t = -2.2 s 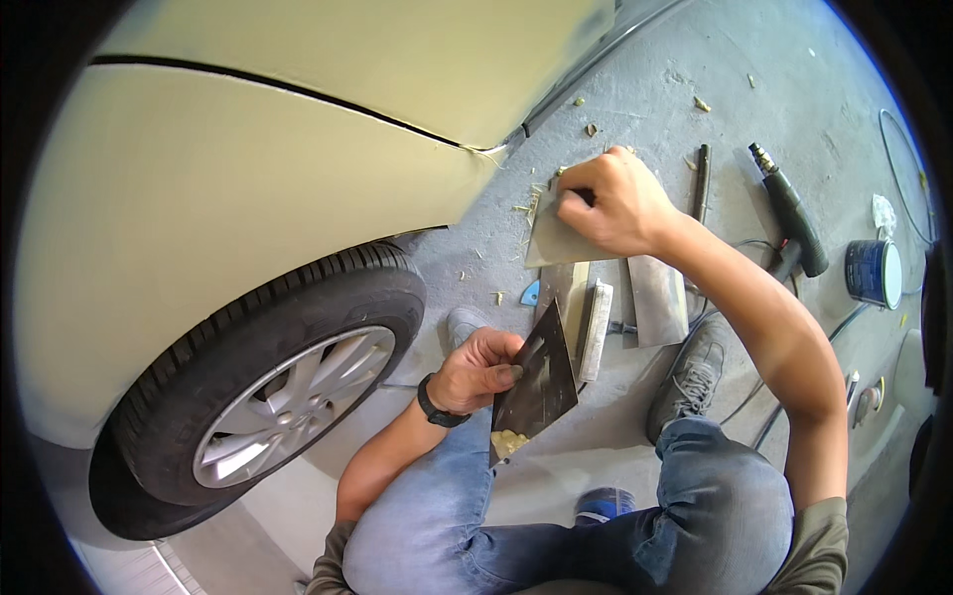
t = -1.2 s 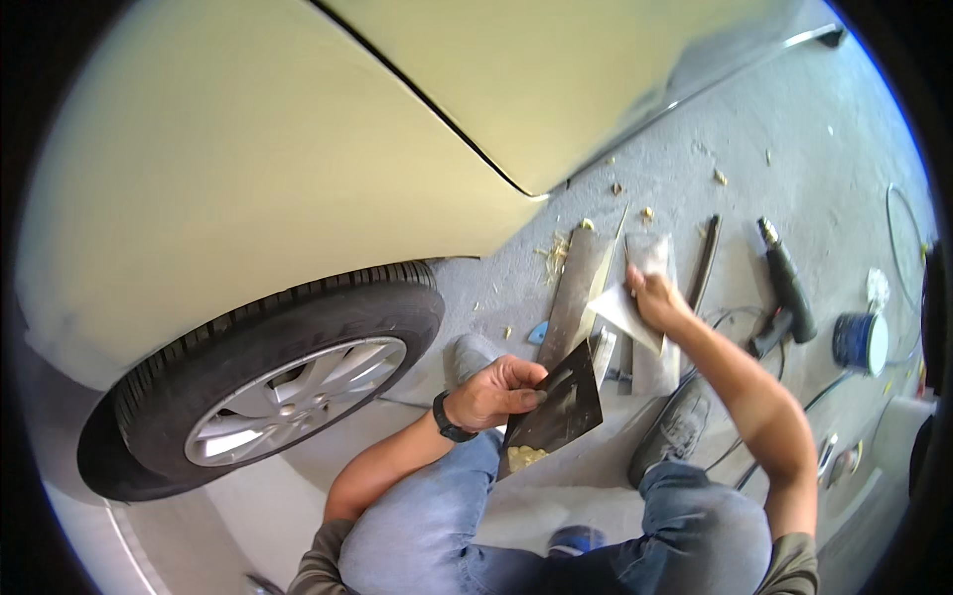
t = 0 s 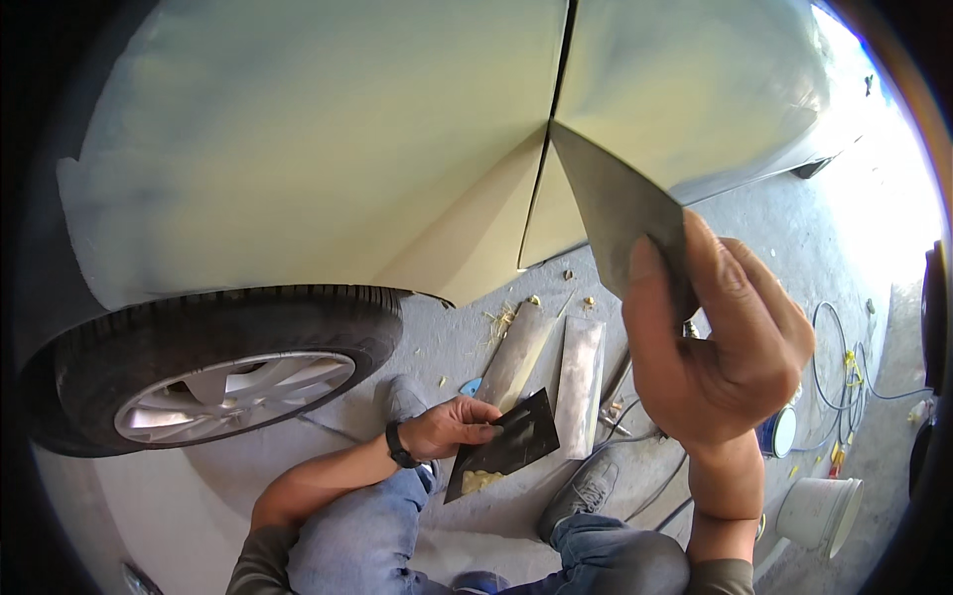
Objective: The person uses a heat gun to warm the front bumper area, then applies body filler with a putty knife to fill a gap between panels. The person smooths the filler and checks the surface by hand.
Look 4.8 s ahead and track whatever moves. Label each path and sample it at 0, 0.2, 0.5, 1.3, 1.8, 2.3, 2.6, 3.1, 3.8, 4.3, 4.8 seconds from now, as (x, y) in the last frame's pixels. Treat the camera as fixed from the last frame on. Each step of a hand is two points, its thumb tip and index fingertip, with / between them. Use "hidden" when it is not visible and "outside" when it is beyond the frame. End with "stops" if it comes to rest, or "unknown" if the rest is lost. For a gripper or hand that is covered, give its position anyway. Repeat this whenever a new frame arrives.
dark metal plate with filler: (506, 443) (506, 446) (506, 447) (508, 446) (510, 446) (511, 446) (513, 445) (512, 444) (511, 444) (506, 434) (449, 435)
gray metal putty scraper: (625, 216) (589, 255) (574, 275) (565, 277) (562, 274) (566, 271) (567, 274) (556, 287) (545, 292) (576, 323) (600, 260)
left hand: (484, 432)/(507, 429) (485, 434)/(508, 429) (484, 434)/(508, 431) (487, 434)/(510, 430) (488, 434)/(511, 431) (489, 434)/(511, 429) (490, 436)/(511, 430) (490, 434)/(510, 427) (488, 434)/(510, 433) (481, 421)/(506, 417) (426, 424)/(432, 424)
right hand: (656, 254)/(666, 202) (620, 270)/(616, 234) (601, 289)/(596, 262) (592, 295)/(586, 270) (588, 297)/(581, 270) (595, 290)/(589, 266) (592, 293)/(586, 270) (576, 299)/(569, 275) (562, 312)/(553, 288) (588, 330)/(580, 314) (620, 267)/(630, 218)

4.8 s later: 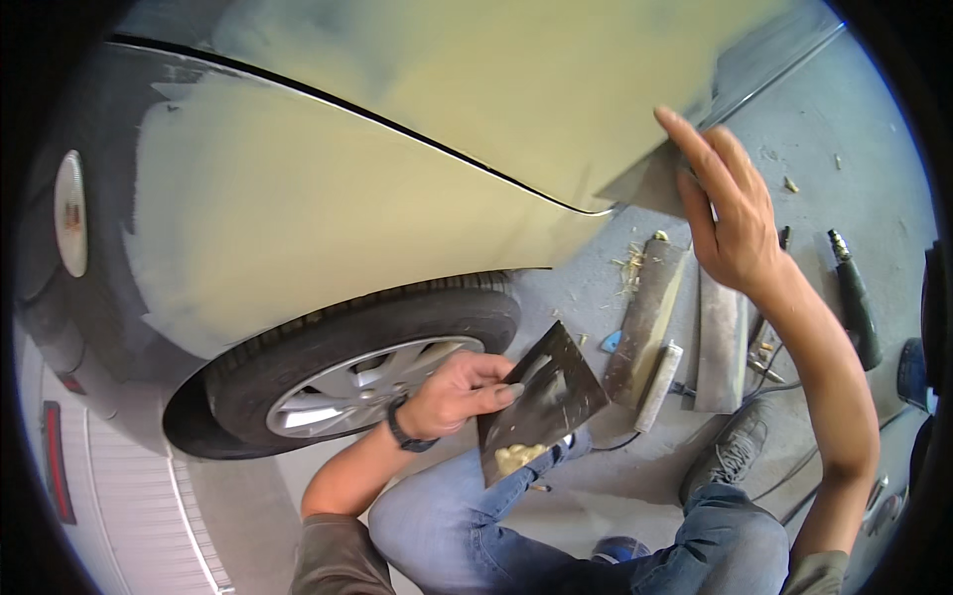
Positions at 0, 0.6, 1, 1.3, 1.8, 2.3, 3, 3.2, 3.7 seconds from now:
dark metal plate with filler: (538, 403) (529, 492) (540, 493) (533, 495) (531, 500) (520, 509) (517, 511) (519, 510) (531, 493)
gray metal putty scraper: (655, 181) (540, 119) (560, 141) (564, 155) (582, 163) (611, 166) (630, 177) (629, 179) (676, 293)
left hand: (508, 395)/(523, 394) (489, 497)/(484, 482) (501, 498)/(494, 481) (495, 504)/(487, 481) (490, 505)/(484, 479) (480, 508)/(475, 482) (485, 493)/(430, 497) (481, 502)/(461, 487) (494, 498)/(479, 485)
right hand: (691, 182)/(662, 119) (549, 115)/(519, 53) (574, 127)/(540, 85) (581, 138)/(550, 103) (593, 146)/(565, 119) (608, 164)/(581, 142) (625, 180)/(596, 169) (632, 190)/(603, 176) (677, 286)/(670, 253)

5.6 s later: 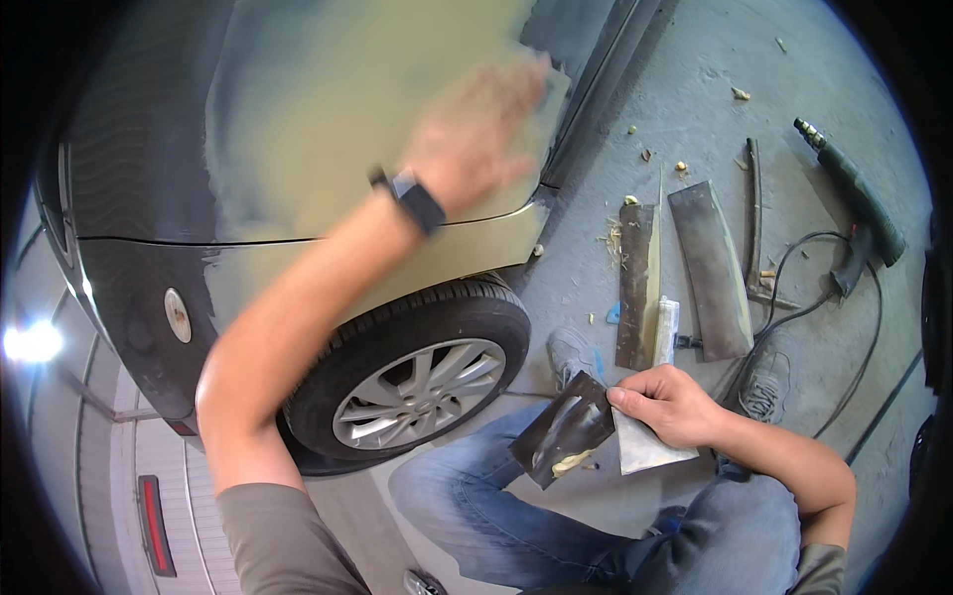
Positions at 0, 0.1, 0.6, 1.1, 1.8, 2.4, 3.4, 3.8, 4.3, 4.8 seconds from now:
dark metal plate with filler: (566, 430) (566, 429) (571, 433) (571, 434) (582, 415) (579, 429) (582, 428) (589, 424) (582, 428) (590, 416)
gray metal putty scraper: (651, 440) (649, 443) (658, 446) (656, 442) (669, 429) (668, 439) (667, 447) (677, 450) (672, 439) (679, 421)
left hand: (528, 177)/(536, 91) (520, 72)/outside (474, 226)/(474, 127) (399, 207)/(368, 111) unknown
right hand: (608, 396)/(630, 418) (607, 398)/(630, 418) (618, 401)/(637, 418) (616, 398)/(642, 421) (631, 383)/(649, 408) (626, 397)/(642, 420) (630, 392)/(646, 419) (642, 390)/(654, 415) (633, 393)/(654, 418) (644, 365)/(656, 394)

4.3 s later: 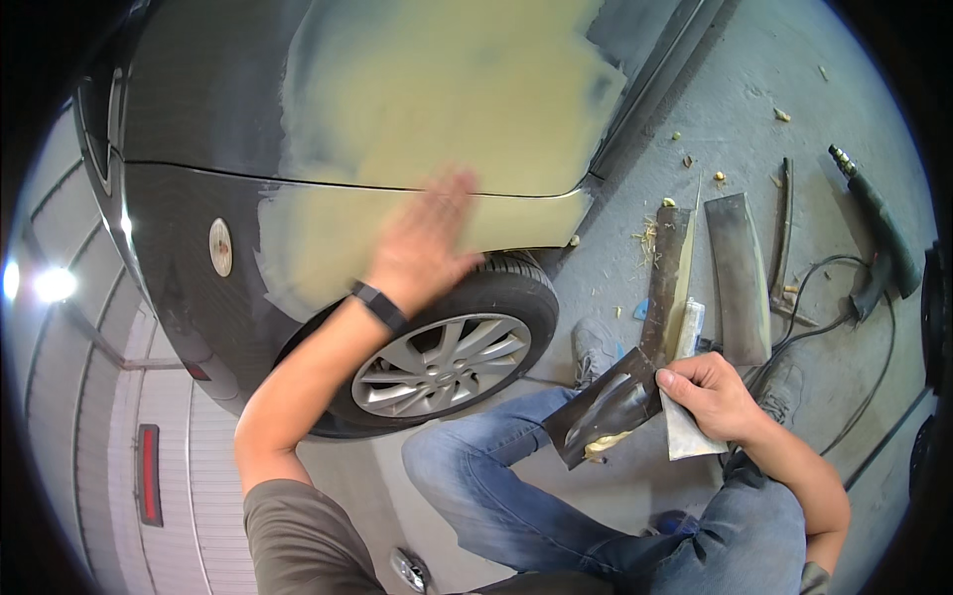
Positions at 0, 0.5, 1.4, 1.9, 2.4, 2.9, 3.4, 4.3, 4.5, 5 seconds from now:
dark metal plate with filler: (605, 408) (615, 395) (585, 294) (637, 357) (638, 349) (625, 357) (629, 365) (635, 384) (636, 378) (643, 375)
gray metal putty scraper: (689, 428) (697, 411) (664, 364) (724, 387) (722, 392) (707, 391) (710, 409) (713, 427) (715, 418) (724, 416)
left hand: (473, 258)/(469, 179) (582, 388)/(594, 391) (577, 305)/(596, 299) (607, 333)/(630, 338) (509, 241)/(555, 178) (353, 262)/(413, 184) (539, 250)/(580, 197) (522, 242)/(566, 192) (427, 260)/(479, 188) (440, 16)/outside
right hand: (658, 377)/(674, 407) (670, 352)/(678, 384) (665, 359)/(668, 326) (735, 334)/(714, 350) (689, 329)/(687, 363) (668, 334)/(671, 366) (671, 344)/(677, 378) (680, 364)/(678, 393) (679, 357)/(671, 382) (688, 358)/(682, 385)

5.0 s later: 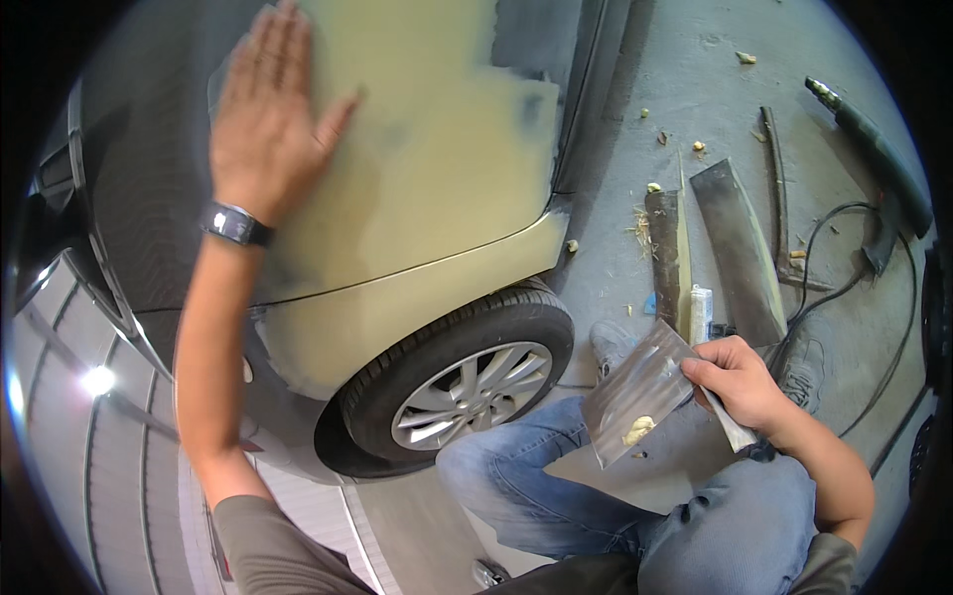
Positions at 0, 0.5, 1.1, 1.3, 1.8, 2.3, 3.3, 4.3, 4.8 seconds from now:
dark metal plate with filler: (640, 393) (643, 407) (657, 414) (652, 417) (651, 418) (615, 414) (484, 427) (458, 423) (436, 416)
gray metal putty scraper: (730, 421) (726, 432) (741, 452) (737, 451) (738, 441) (718, 429) (390, 313) (449, 344) (509, 429)
left hand: (345, 100)/(296, 22) (282, 210)/(217, 157) (551, 280)/(565, 224) (531, 334)/(544, 274) (378, 333)/(352, 268) (584, 422)/(601, 414) (449, 435)/(478, 415) (435, 434)/(455, 418) (433, 439)/(426, 408)
right hand: (684, 368)/(683, 395) (685, 380)/(688, 410) (701, 390)/(697, 417) (696, 394)/(689, 418) (696, 389)/(701, 417) (680, 354)/(682, 400) (412, 307)/(364, 307) (489, 360)/(428, 349) (528, 441)/(501, 431)

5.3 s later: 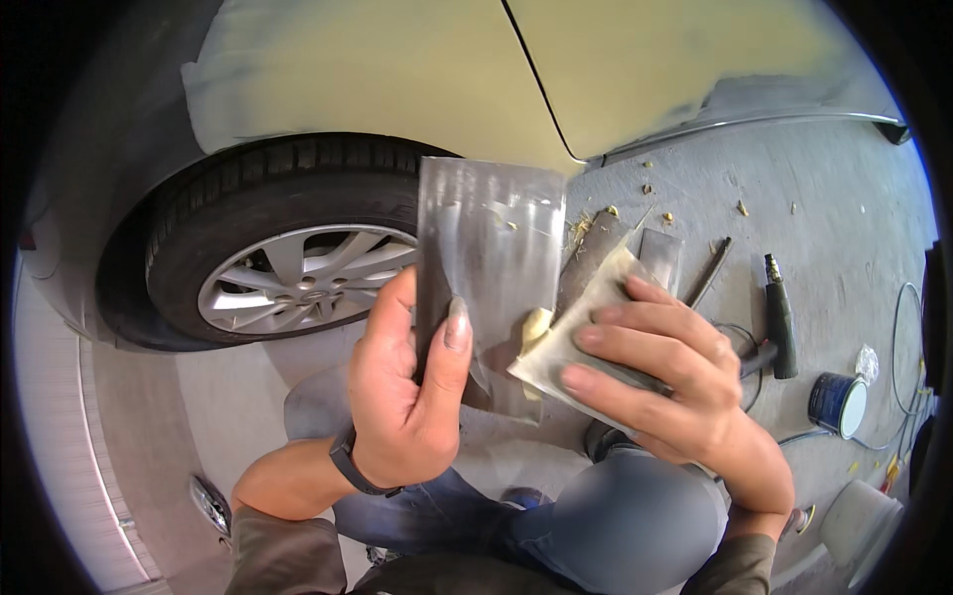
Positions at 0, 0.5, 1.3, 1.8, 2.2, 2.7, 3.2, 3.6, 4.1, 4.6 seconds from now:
dark metal plate with filler: (487, 283) (429, 258) (430, 282) (439, 288) (442, 288) (436, 289) (430, 281) (426, 281) (440, 284) (425, 277)
gray metal putty scraper: (593, 339) (571, 336) (635, 78) (606, 51) (602, 12) (627, 87) (605, 27) (616, 102) outside (610, 70)
left hand: (457, 318)/(455, 258) (408, 305)/(397, 242) (407, 324)/(396, 278) (414, 330)/(398, 282) (416, 327)/(400, 279) (415, 328)/(403, 284) (404, 330)/(396, 272) (401, 329)/(391, 273) (415, 323)/(402, 281) (403, 324)/(395, 268)
right hand: (602, 400)/(573, 368) (575, 396)/(539, 364) (615, 115)/(587, 74) (582, 84)/(572, 39) (570, 45)/outside (598, 112)/(583, 70) (574, 60)/(560, 8) (589, 135)/(570, 96) (559, 27)/outside (575, 100)/(566, 60)

